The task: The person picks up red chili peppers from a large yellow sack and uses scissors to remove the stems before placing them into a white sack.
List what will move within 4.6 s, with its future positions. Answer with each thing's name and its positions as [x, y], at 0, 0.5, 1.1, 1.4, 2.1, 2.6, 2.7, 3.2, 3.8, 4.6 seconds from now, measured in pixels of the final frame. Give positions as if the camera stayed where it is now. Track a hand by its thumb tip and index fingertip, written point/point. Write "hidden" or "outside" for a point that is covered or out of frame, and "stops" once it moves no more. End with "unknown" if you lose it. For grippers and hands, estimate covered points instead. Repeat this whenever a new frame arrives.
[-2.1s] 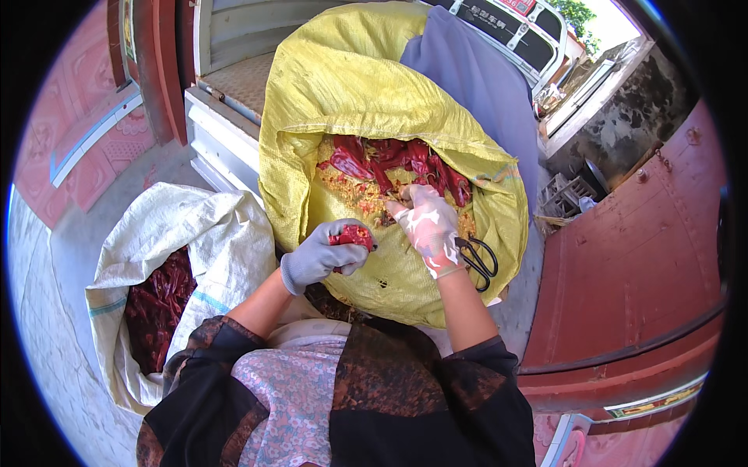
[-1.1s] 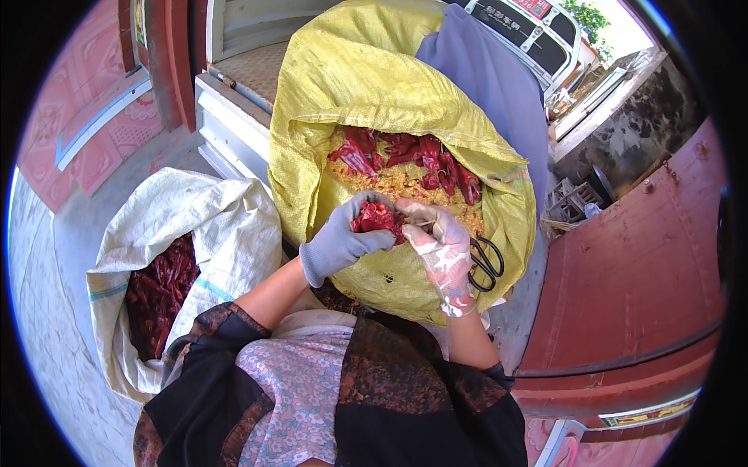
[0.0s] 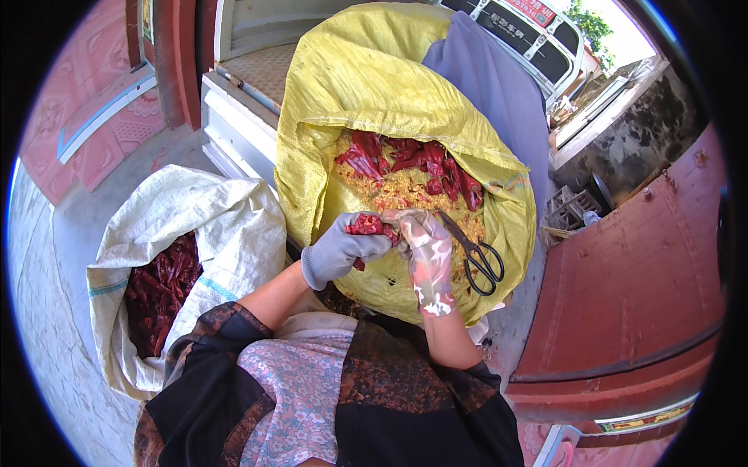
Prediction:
bunch of dried red chili peppers: [367, 226] [367, 229] [331, 212] [330, 212] [325, 199] [336, 187] [344, 182] [355, 176] [373, 183] [357, 198]
dried red chili pepper: [360, 160] [360, 160] [360, 160] [360, 160] [364, 156] [375, 178] [377, 179] [384, 179] [393, 182] [381, 199]
left hand: [384, 245]/[381, 247] [388, 244]/[387, 248] [348, 219]/[354, 211] [349, 226]/[346, 226] [340, 196]/[349, 194] [359, 190]/[362, 180] [371, 188]/[371, 179] [379, 179]/[369, 165] [403, 204]/[398, 175] [387, 209]/[391, 197]
right hand: [404, 221]/[397, 213] [406, 218]/[397, 217] [396, 231]/[392, 227] [371, 173]/[382, 165] [375, 169]/[386, 162] [392, 190]/[396, 181] [389, 195]/[392, 184] [410, 169]/[412, 159] [409, 185]/[402, 172] [402, 183]/[400, 184]

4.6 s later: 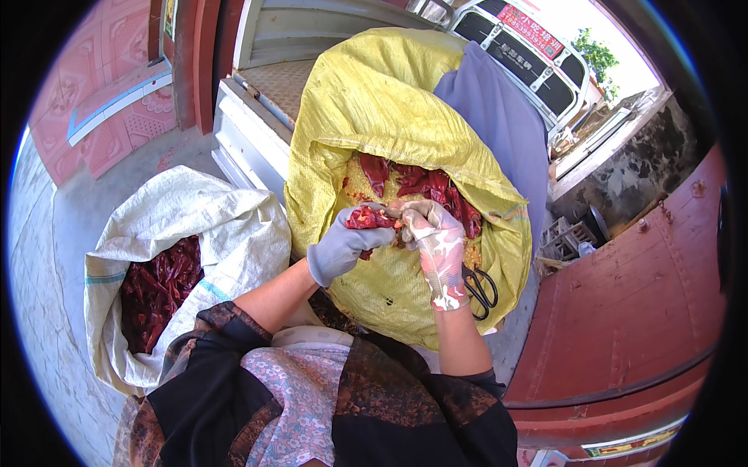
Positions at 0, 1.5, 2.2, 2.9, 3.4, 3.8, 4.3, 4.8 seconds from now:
bunch of dried red chili peppers: [365, 219] [356, 220] [366, 229] [369, 241] [210, 220] hidden hidden hidden
dried red chili pepper: hidden [375, 171] [375, 171] [375, 171] [375, 171] [375, 171] [402, 211] [357, 228]
left hand: [392, 232]/[397, 221] [381, 240]/[382, 211] [385, 249]/[379, 257] [385, 264]/[376, 271] [221, 241]/[222, 238] [187, 279]/[173, 259] [262, 244]/[272, 233] [368, 232]/[376, 230]
right hand: [408, 209]/[406, 209] [395, 229]/[398, 224] [392, 235]/[394, 227] [421, 215]/[412, 221] [391, 223]/[402, 223] [373, 186]/[390, 187] [413, 233]/[413, 236] [387, 257]/[389, 246]

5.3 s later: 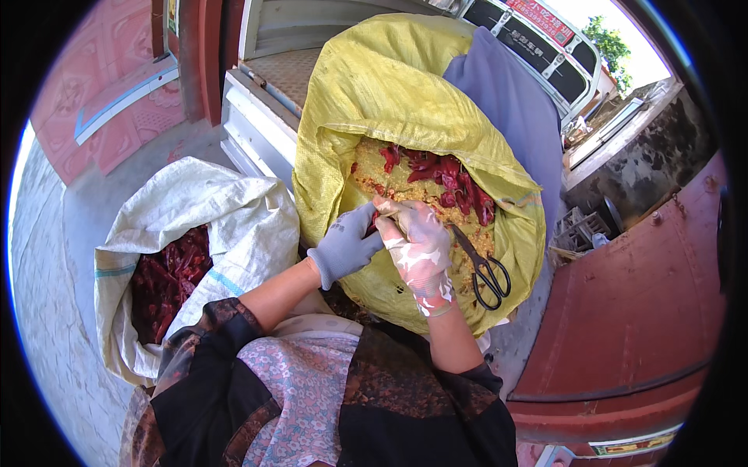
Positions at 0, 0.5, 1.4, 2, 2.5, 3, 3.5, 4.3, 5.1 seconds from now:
dried red chili pepper: [373, 223] [386, 229] [390, 228] [388, 220] [390, 232] [383, 220] [383, 236] [381, 223] [194, 237]
left hand: [388, 233]/[389, 219] [396, 240]/[387, 237] [401, 238]/[389, 250] [396, 232]/[391, 243] [401, 241]/[381, 247] [392, 231]/[389, 238] [393, 215]/[392, 241] [404, 233]/[401, 238] [200, 241]/[194, 238]
right hand: [386, 221]/[385, 204] [400, 213]/[396, 213] [397, 211]/[403, 220] [403, 204]/[399, 210] [398, 216]/[406, 224] [404, 205]/[393, 208] [406, 205]/[396, 204] [414, 188]/[403, 192] [388, 162]/[407, 164]

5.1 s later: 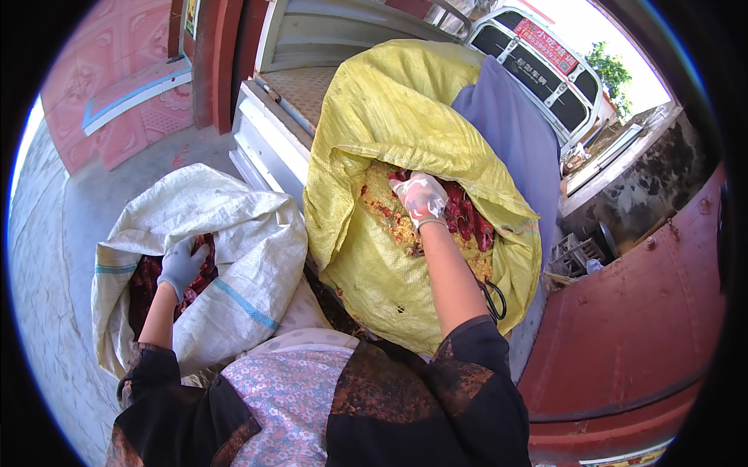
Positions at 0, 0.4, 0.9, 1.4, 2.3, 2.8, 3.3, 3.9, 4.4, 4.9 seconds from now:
dried red chili pepper: hidden [411, 186] [433, 221] [413, 223] [407, 267] [394, 269] [396, 259] [354, 241] [355, 237] [371, 236]
dried red chili pepper: hidden hidden hidden hidden hidden hidden hidden [402, 198] [407, 191] [387, 232]
left hand: [205, 250]/[199, 246] [230, 250]/[227, 238] [397, 240]/[401, 244] [414, 239]/[423, 238] [409, 285]/[416, 268] [407, 282]/[399, 290] [402, 272]/[400, 281] [368, 243]/[372, 256] [369, 238]/[377, 239] [395, 243]/[391, 244]
right hand: [394, 186]/[411, 188] [414, 195]/[417, 195] [436, 234]/[435, 237] [402, 264]/[406, 262] [430, 248]/[424, 244] [406, 260]/[405, 261] [416, 249]/[413, 249] [417, 225]/[414, 215] [409, 196]/[406, 188] [399, 243]/[400, 232]

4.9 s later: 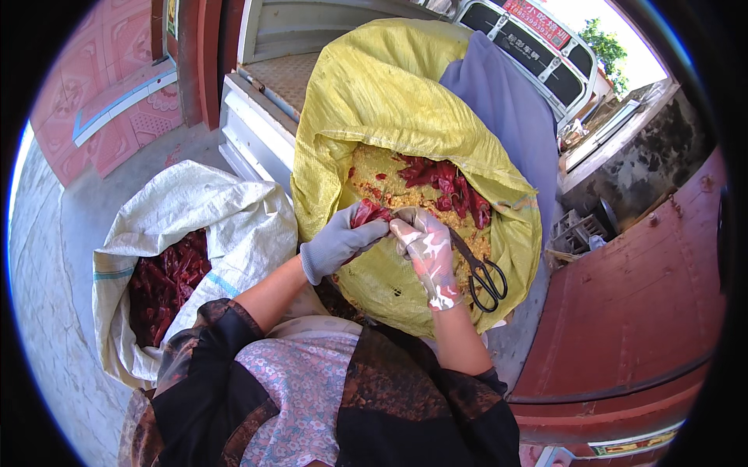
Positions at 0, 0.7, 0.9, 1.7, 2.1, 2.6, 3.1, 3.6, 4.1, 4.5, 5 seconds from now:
dried red chili pepper: [360, 218] [361, 267] [366, 269] [349, 248] [342, 243] hidden hidden hidden hidden hidden hidden
dried red chili pepper: [376, 214] [381, 234] [390, 235] [365, 224] [353, 215] [382, 222] [387, 227] [380, 230] [379, 231] [384, 238] [382, 241]
dried red chili pepper: hidden hidden hidden hidden [421, 178] [403, 242] [406, 248] [399, 242] [403, 237] [402, 248] [402, 249]
left hand: [386, 225]/[382, 226] [400, 250]/[403, 255] [400, 253]/[393, 261] [375, 234]/[373, 246] [363, 224]/[378, 214] [402, 257]/[405, 232] [412, 263]/[417, 246] [405, 257]/[406, 249] [403, 250]/[408, 249] [406, 256]/[398, 268] [406, 257]/[408, 265]
right hand: [390, 224]/[391, 213] [401, 239]/[405, 231] [411, 230]/[407, 236] [408, 167]/[412, 172] [431, 171]/[427, 165] [414, 239]/[408, 232] [413, 241]/[409, 234] [412, 240]/[413, 232] [419, 232]/[414, 226] [415, 242]/[414, 234] [420, 239]/[410, 233]

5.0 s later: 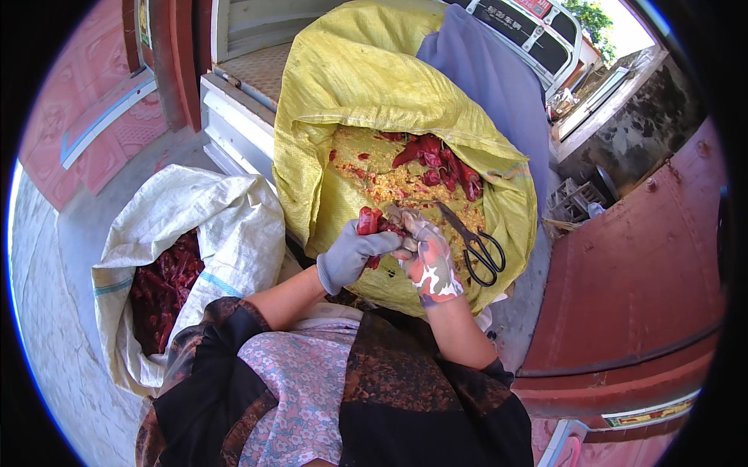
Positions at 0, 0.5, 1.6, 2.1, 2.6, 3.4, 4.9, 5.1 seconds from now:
dried red chili pepper: [368, 222] [375, 227] [375, 239] [240, 199] hidden hidden hidden hidden
dried red chili pepper: [390, 228] [396, 242] [398, 247] [262, 199] hidden hidden hidden hidden
dried red chili pepper: [407, 153] [407, 153] [407, 153] [407, 153] [415, 147] [425, 139] [388, 215] [391, 221]
left hand: [394, 236]/[398, 244] [394, 245]/[390, 258] [396, 253]/[388, 259] [262, 205]/[264, 212] [185, 271]/[176, 263] [232, 194]/[250, 200] [404, 229]/[401, 233] [400, 233]/[401, 238]
right hand: [408, 216]/[397, 211] [400, 232]/[396, 224] [420, 213]/[410, 203] [402, 191]/[396, 183] [409, 149]/[408, 151] [424, 146]/[424, 132] [403, 211]/[404, 210] [407, 208]/[402, 212]

